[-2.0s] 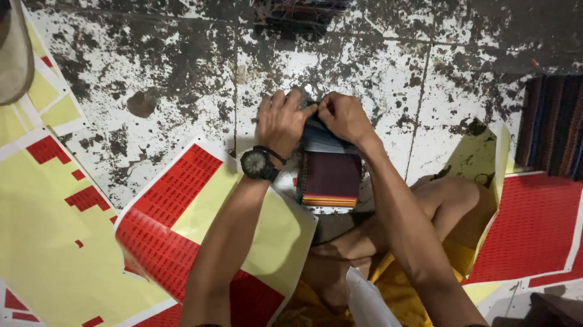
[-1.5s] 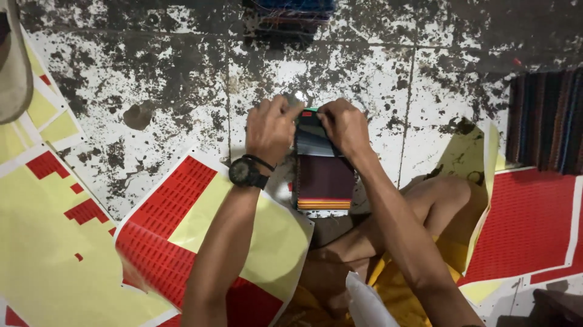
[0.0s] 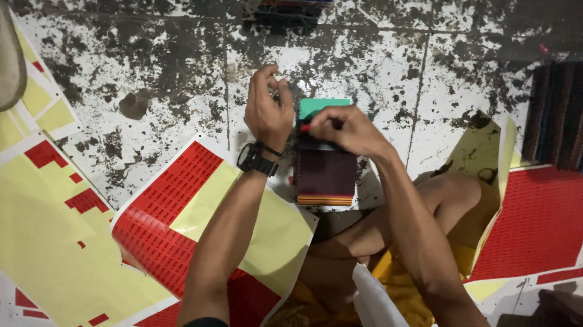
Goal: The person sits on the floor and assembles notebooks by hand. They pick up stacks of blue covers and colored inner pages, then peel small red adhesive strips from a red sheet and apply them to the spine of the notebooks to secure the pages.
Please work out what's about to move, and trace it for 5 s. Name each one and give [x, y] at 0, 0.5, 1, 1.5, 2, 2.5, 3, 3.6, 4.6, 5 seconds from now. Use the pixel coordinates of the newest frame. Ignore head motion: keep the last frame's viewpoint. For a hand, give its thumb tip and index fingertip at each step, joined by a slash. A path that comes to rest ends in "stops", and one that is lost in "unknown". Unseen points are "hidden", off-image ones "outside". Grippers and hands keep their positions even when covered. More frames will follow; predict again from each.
multicolored swatch stack with labeled blue cover: [326, 154] [326, 154] [326, 154] [326, 154] [326, 154] [326, 154] [324, 162] [323, 157] [322, 159] [318, 183]
small red sticker: [305, 128] [307, 106] [308, 105] [308, 105] [309, 105] [309, 105] hidden hidden hidden hidden
left hand: [280, 81]/[277, 71] [282, 100]/[293, 103] [295, 103]/[300, 112] [303, 105]/[303, 108] [287, 105]/[297, 98] [287, 117]/[296, 109] [303, 125]/[314, 107] [291, 130]/[305, 94] [302, 125]/[308, 93] [312, 139]/[327, 127]
right hand: [314, 133]/[311, 129] [320, 111]/[316, 112] [316, 110]/[315, 109] [319, 107]/[322, 105] [324, 110]/[324, 102] [324, 115]/[327, 110] [323, 131]/[322, 115] [323, 156]/[310, 99] [322, 135]/[319, 91] [342, 185]/[333, 171]

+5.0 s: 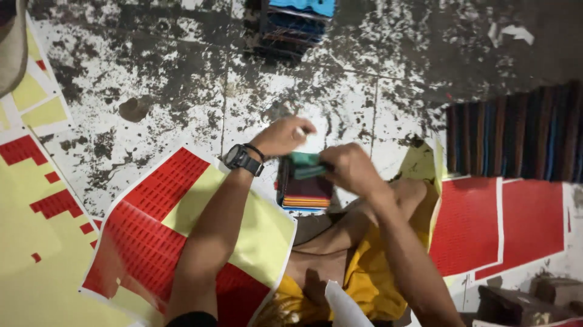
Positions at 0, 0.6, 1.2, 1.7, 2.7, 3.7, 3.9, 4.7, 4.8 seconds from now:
multicolored swatch stack with labeled blue cover: [306, 180] [312, 188] [320, 185] [319, 189] [319, 173] [312, 155] [312, 157] [322, 161] [327, 156]
left hand: [304, 140]/[315, 131] [317, 169]/[323, 162] [321, 166]/[325, 157] [320, 164]/[324, 156] [319, 138]/[319, 150] [302, 155]/[304, 103] [316, 127]/[298, 104] [324, 147]/[313, 102] [341, 171]/[315, 115]
right hand: [327, 179]/[320, 166] [317, 213]/[305, 212] [325, 194]/[310, 194] [323, 196]/[316, 198] [337, 175]/[329, 176] [336, 150]/[333, 135] [326, 148]/[327, 129] [324, 149]/[332, 133] [329, 140]/[338, 129]

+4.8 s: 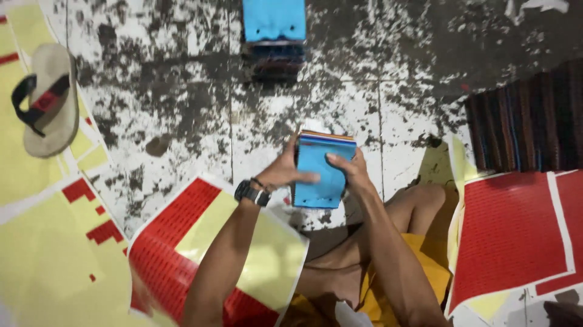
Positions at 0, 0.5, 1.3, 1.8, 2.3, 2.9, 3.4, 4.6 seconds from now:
multicolored swatch stack with labeled blue cover: [322, 171] [346, 109] [322, 32] [323, 30] [327, 35] stops
blue-covered swatch stack: hidden hidden hidden hidden outside outside outside [397, 164]
left hand: [332, 185]/[307, 132] [342, 143]/[320, 116] [320, 59]/[295, 84] [316, 67]/[282, 91] [338, 92]/[343, 93] outside outside [406, 229]/[380, 181]
right hand: [321, 155]/[333, 142] [361, 49]/[354, 61] outside outside [348, 80]/[331, 90] outside outside [407, 131]/[393, 129]

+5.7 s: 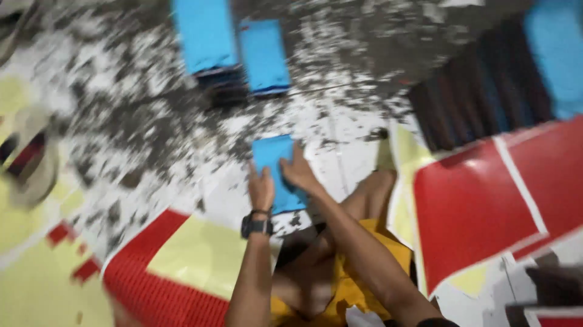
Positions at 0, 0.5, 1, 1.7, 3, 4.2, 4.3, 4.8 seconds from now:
blue-covered swatch stack: [560, 55] [560, 55] [581, 60] [557, 116] [274, 175] [279, 173] stops
left hand: [266, 167]/[252, 162] [466, 133]/[469, 121] outside/[537, 97] [574, 150]/[510, 119] [260, 211]/[241, 183] [278, 205]/[258, 190] [277, 201]/[252, 170] [522, 132]/[486, 105]
right hand: [281, 159]/[296, 144] [563, 75]/[575, 66] outside outside/[559, 108] [273, 146]/[277, 145] [281, 128]/[298, 114] [305, 113]/[317, 90] [580, 103]/[582, 96]

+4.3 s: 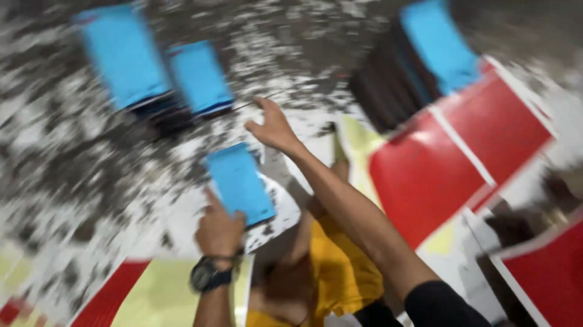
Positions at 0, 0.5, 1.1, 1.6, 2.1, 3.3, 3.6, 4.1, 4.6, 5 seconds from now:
blue-covered swatch stack: [439, 45] [439, 45] [452, 57] [440, 134] [270, 189] [238, 186] stops
thick blue-covered swatch stack: hidden hidden [422, 53] [422, 53] [422, 53] [422, 53] [422, 53] [422, 53] [428, 56] [437, 57]
left hand: [239, 215]/[207, 191] [437, 99]/[405, 82] [455, 83]/[409, 72] [451, 159]/[405, 122] [269, 234]/[260, 209] [210, 196]/[198, 187] [204, 175]/[214, 173] [373, 132]/[371, 121] [434, 95]/[401, 96] [440, 93]/[420, 97]
right hand: [247, 123]/[254, 99] [480, 63]/[482, 57] [483, 89]/[466, 99] [450, 97]/[429, 99] [259, 154]/[256, 150] [244, 139]/[253, 129] [241, 136]/[248, 138] [448, 68]/[453, 59] [475, 72]/[457, 76] [482, 69]/[459, 78]

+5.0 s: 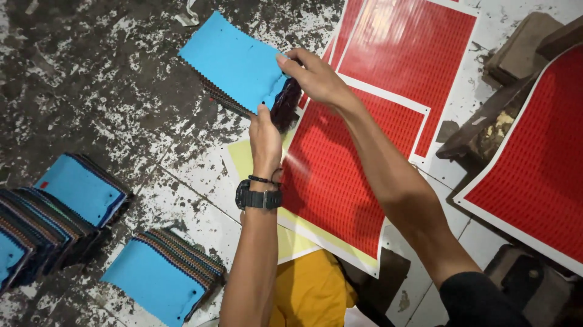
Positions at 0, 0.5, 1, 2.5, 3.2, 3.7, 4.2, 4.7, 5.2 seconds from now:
thick blue-covered swatch stack: [237, 65] [245, 71] [254, 77] [200, 219] [133, 306] [126, 316] [132, 302] [119, 316] [158, 282]
left hand: [260, 106]/[261, 106] [266, 99]/[251, 115] [259, 115]/[227, 122] [192, 326]/[160, 263] outside outside outside outside outside/[128, 307]
right hand: [279, 58]/[281, 66] [289, 67]/[294, 79] [287, 66]/[280, 96] [215, 156]/[189, 158] [110, 251]/[126, 255] [109, 274]/[120, 268] [118, 250]/[125, 248] [82, 281]/[124, 250] [162, 233]/[167, 218]

